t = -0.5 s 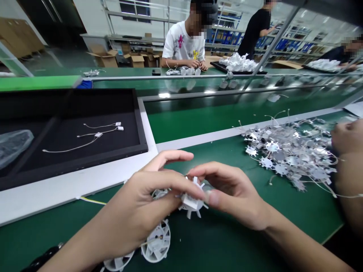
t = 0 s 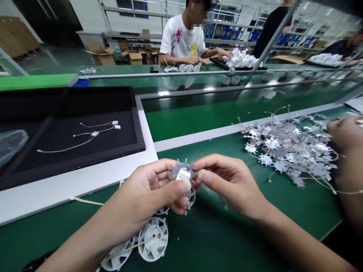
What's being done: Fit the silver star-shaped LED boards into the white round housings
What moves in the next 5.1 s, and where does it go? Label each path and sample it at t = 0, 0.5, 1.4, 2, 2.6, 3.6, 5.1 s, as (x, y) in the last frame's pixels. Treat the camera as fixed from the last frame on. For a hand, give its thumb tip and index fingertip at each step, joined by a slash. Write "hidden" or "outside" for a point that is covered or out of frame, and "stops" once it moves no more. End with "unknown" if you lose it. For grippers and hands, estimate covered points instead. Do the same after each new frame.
silver star-shaped LED board: (183, 174) (186, 188) (192, 172) (199, 167) (198, 167) (193, 183) (190, 191)
left hand: (197, 181)/(194, 183) (189, 193)/(185, 207) (187, 220)/(186, 206) (181, 224)/(190, 210) (189, 218)/(190, 204) (190, 186)/(195, 174) (190, 199)/(196, 180)
right hand: (195, 174)/(193, 169) (193, 186)/(196, 195) (193, 172)/(201, 174) (201, 167)/(208, 168) (208, 164)/(211, 167) (197, 182)/(200, 188) (210, 185)/(210, 191)

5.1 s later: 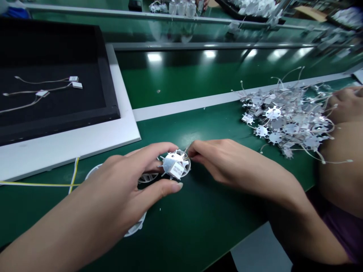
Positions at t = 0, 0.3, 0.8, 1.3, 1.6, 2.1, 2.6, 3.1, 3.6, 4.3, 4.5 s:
silver star-shaped LED board: (173, 165) (173, 165) (172, 166) (174, 167) (178, 167) (179, 160) (176, 158) (180, 161) stops
left hand: (171, 175)/(180, 153) (171, 175)/(180, 151) (172, 176)/(177, 150) (173, 179)/(182, 152) (177, 181)/(185, 154) (180, 169)/(180, 145) (181, 169)/(176, 148) (181, 172)/(180, 155) (176, 171)/(177, 164) (181, 172)/(181, 158) (181, 170)/(179, 158)
right hand: (198, 158)/(197, 164) (189, 154)/(196, 160) (188, 154)/(192, 161) (187, 156)/(201, 164) (204, 127)/(203, 130) (187, 151)/(187, 157) (185, 156)/(190, 163) (184, 159)/(198, 167) (184, 157)/(197, 164) (187, 156)/(199, 163) (187, 155)/(200, 163)

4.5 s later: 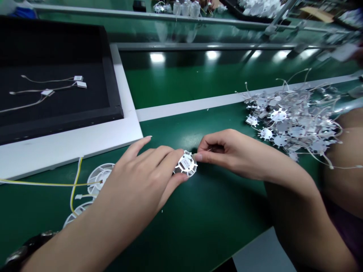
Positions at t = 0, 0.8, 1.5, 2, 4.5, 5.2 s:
silver star-shaped LED board: (186, 163) (187, 165) (194, 137) (196, 130) stops
white round housing: (186, 165) (186, 166) (193, 140) (195, 133) stops
white round housing: hidden hidden (148, 169) hidden (160, 166) (164, 180)
left hand: (184, 172)/(182, 160) (183, 171)/(188, 162) (140, 177)/(141, 163) (135, 171)/(165, 168) (163, 173)/(173, 165) (172, 191)/(176, 180)
right hand: (191, 157)/(203, 165) (197, 160)/(199, 170) (188, 147)/(185, 128) (160, 189)/(153, 187) (238, 112)/(243, 114) (304, 69)/(283, 89)

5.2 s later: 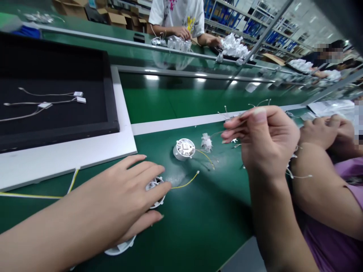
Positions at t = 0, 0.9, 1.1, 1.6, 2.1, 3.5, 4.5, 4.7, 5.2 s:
white round housing: (155, 191) hidden hidden hidden (147, 198) stops
silver star-shaped LED board: (206, 142) (166, 175) (155, 184) (156, 187) (163, 175) (167, 167) (160, 162) (165, 167) (164, 169)
left hand: (163, 202)/(167, 191) (154, 176)/(173, 158) (166, 186)/(165, 164) (172, 207)/(174, 174) (159, 157)/(175, 161) (170, 155)/(164, 168) (166, 149)/(157, 141) (172, 158)/(169, 155) (173, 158)/(173, 158)
right hand: (251, 109)/(242, 119) (162, 198)/(160, 189) (166, 186)/(157, 186) (161, 184)/(179, 196) (171, 166)/(183, 184) (157, 181)/(167, 155) (171, 175)/(159, 154) (173, 169)/(168, 168) (169, 174)/(174, 179)

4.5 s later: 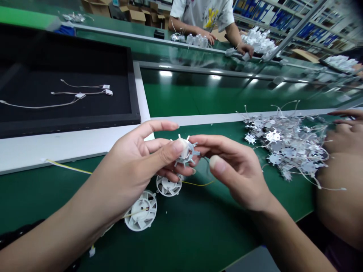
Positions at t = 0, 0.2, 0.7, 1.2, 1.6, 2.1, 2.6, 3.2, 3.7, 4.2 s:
white round housing: (169, 184) (169, 184) (169, 184) (169, 184) (169, 184) (172, 184) (172, 186) (173, 184) (181, 151) (185, 146)
silver star-shaped LED board: (185, 152) (190, 157) (190, 159) (187, 158) (186, 159) (173, 182) (172, 184) (173, 183) (182, 148) (185, 144)
white round housing: (141, 211) (141, 211) (141, 211) (141, 211) (141, 211) (141, 211) (141, 211) (141, 211) (141, 211) (161, 193)
left hand: (196, 139)/(183, 132) (203, 147)/(195, 146) (202, 148)/(201, 148) (196, 161)/(193, 145) (196, 155)/(190, 145) (174, 193)/(171, 185) (160, 193)/(166, 178) (162, 193)/(172, 175) unknown
right hand: (198, 164)/(186, 144) (197, 160)/(191, 159) (195, 164)/(196, 169) (190, 165)/(190, 171) (186, 167)/(189, 170) (177, 180)/(191, 190) (177, 179)/(192, 189) (187, 179)/(185, 188) (181, 164)/(175, 154) (160, 218)/(154, 218)

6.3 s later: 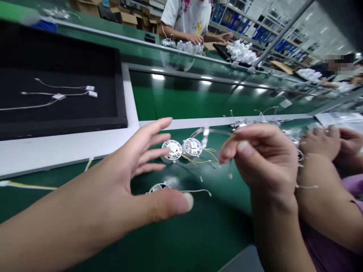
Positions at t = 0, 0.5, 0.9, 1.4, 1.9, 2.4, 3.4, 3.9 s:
silver star-shaped LED board: (205, 137) (170, 165) (169, 169) (174, 166) (173, 170) (175, 162) (172, 176) (174, 184)
left hand: (183, 186)/(164, 121) (177, 179)/(181, 145) (174, 179)/(178, 158) (171, 169)/(178, 161) (176, 167)/(175, 164) (178, 167)/(173, 164) (178, 174)/(175, 166) (175, 187)/(174, 179)
right hand: (239, 145)/(242, 133) (198, 161)/(189, 157) (184, 175)/(174, 163) (183, 166)/(179, 165) (178, 174)/(174, 165) (175, 175)/(176, 169) (175, 178)/(176, 179) (175, 180)/(181, 185)

